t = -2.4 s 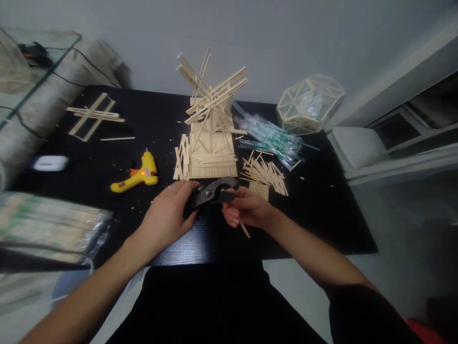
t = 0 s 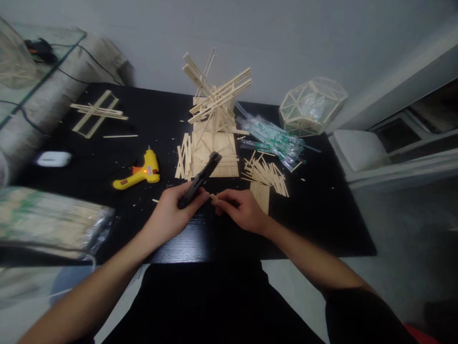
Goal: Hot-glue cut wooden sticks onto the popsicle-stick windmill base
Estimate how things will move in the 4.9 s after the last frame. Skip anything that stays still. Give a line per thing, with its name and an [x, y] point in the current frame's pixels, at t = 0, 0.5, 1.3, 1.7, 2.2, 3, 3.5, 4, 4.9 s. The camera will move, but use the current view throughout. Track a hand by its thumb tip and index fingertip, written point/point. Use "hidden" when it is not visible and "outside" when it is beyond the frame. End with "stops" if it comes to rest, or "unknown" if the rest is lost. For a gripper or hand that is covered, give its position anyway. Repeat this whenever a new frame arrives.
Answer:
black cutting pliers: [195, 186] [196, 186] [193, 179] [163, 175] [73, 176] [75, 183] [81, 195] stops
thin wooden stick: [220, 202] [219, 202] [226, 204] [226, 204] [222, 196] [217, 196] [219, 180] [216, 182] [214, 186]
left hand: [210, 195]/[205, 202] [209, 195]/[206, 199] [199, 195]/[196, 198] [176, 182]/[172, 174] [92, 181]/[57, 180] [91, 178]/[72, 166] [206, 189]/[204, 183] [203, 183]/[204, 182] [203, 182]/[200, 184]
right hand: [212, 202]/[213, 207] [215, 202]/[211, 205] [218, 198]/[217, 202] [219, 193]/[217, 195] [222, 185]/[224, 185] [222, 186]/[224, 186] [229, 181]/[230, 177] [225, 184]/[227, 181] [218, 189]/[221, 188]

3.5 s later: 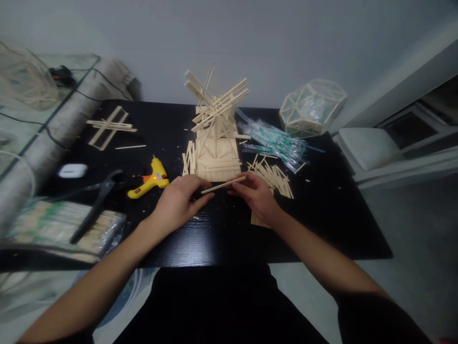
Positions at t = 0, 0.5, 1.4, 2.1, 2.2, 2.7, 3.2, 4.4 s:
thin wooden stick: [223, 184] [220, 187] [219, 190] [218, 192] [219, 192] [218, 193] [227, 186] [228, 169]
left hand: [211, 193]/[208, 187] [208, 188]/[209, 187] [208, 186]/[205, 189] [210, 188]/[206, 193] [212, 190]/[208, 193] [214, 196]/[202, 201] [201, 179]/[202, 193] [189, 177]/[184, 183]
right hand: [232, 185]/[234, 181] [228, 188]/[231, 185] [223, 193]/[225, 192] [220, 197]/[222, 196] [220, 197]/[222, 196] [222, 196]/[224, 195] [225, 189]/[225, 189] [240, 180]/[234, 168]

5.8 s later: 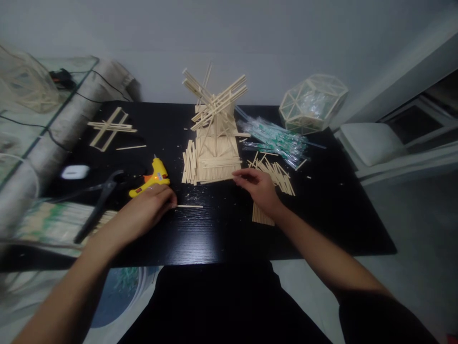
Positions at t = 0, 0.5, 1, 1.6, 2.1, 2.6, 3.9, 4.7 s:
thin wooden stick: [218, 180] [228, 191] [220, 206] [219, 206] [219, 204] [219, 200] stops
thin wooden stick: [186, 206] [190, 198] [216, 205] [217, 205] [217, 203] [217, 200] stops
left hand: [174, 203]/[173, 208] [183, 198]/[182, 203] [217, 202]/[215, 203] [217, 230]/[220, 205] [220, 225]/[220, 201] [219, 220]/[221, 198] [214, 217]/[220, 200] [148, 188]/[150, 179]
right hand: [233, 179]/[233, 175] [235, 177]/[240, 172] [221, 195]/[220, 186] [222, 212]/[216, 203] [219, 213]/[212, 196] [220, 209]/[213, 196] [221, 210]/[214, 202] [221, 210]/[216, 203]

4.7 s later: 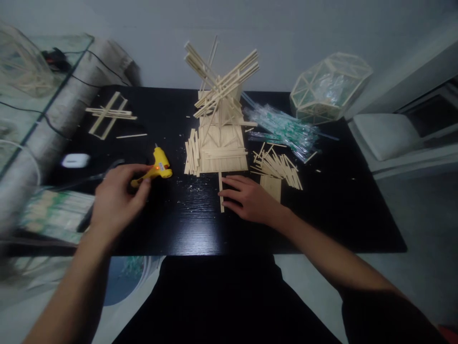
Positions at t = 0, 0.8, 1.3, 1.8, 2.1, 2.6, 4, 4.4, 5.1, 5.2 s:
yellow hot glue gun: [156, 168] [149, 161] [193, 175] [194, 175] [194, 175] [193, 178] [195, 176] [193, 178] stops
left hand: [149, 178]/[151, 169] [160, 169]/[151, 168] [200, 179]/[188, 192] [201, 180]/[188, 192] [201, 179]/[188, 192] [200, 183]/[187, 196] [202, 180]/[193, 188] [201, 184]/[192, 191] [200, 184]/[186, 195] [200, 184]/[184, 196]

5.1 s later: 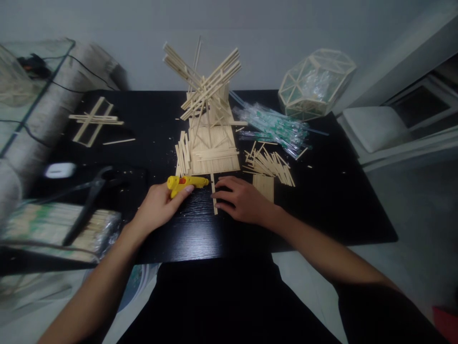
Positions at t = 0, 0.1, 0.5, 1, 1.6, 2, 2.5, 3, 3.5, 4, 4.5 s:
left hand: [191, 188]/[179, 200] [191, 188]/[176, 201] [193, 186]/[179, 199] [194, 187]/[186, 194] [195, 185]/[186, 194] [194, 186]/[185, 195] [193, 183]/[188, 192] [191, 175]/[190, 198] [191, 177]/[190, 201] [191, 178]/[188, 203] [191, 174]/[190, 198]

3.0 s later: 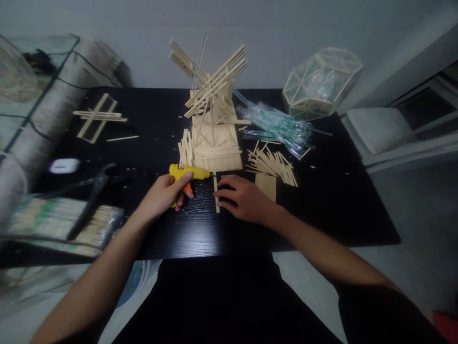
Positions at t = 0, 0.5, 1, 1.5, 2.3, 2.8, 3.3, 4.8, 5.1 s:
yellow hot glue gun: [186, 176] [186, 178] [185, 179] [185, 176] [153, 168] stops
left hand: [194, 172]/[192, 196] [193, 175]/[192, 199] [193, 176]/[190, 201] [193, 172]/[192, 196] [162, 170]/[166, 186] [151, 181]/[147, 168] [211, 210]/[209, 189] [217, 211]/[218, 182] [217, 213]/[218, 183]

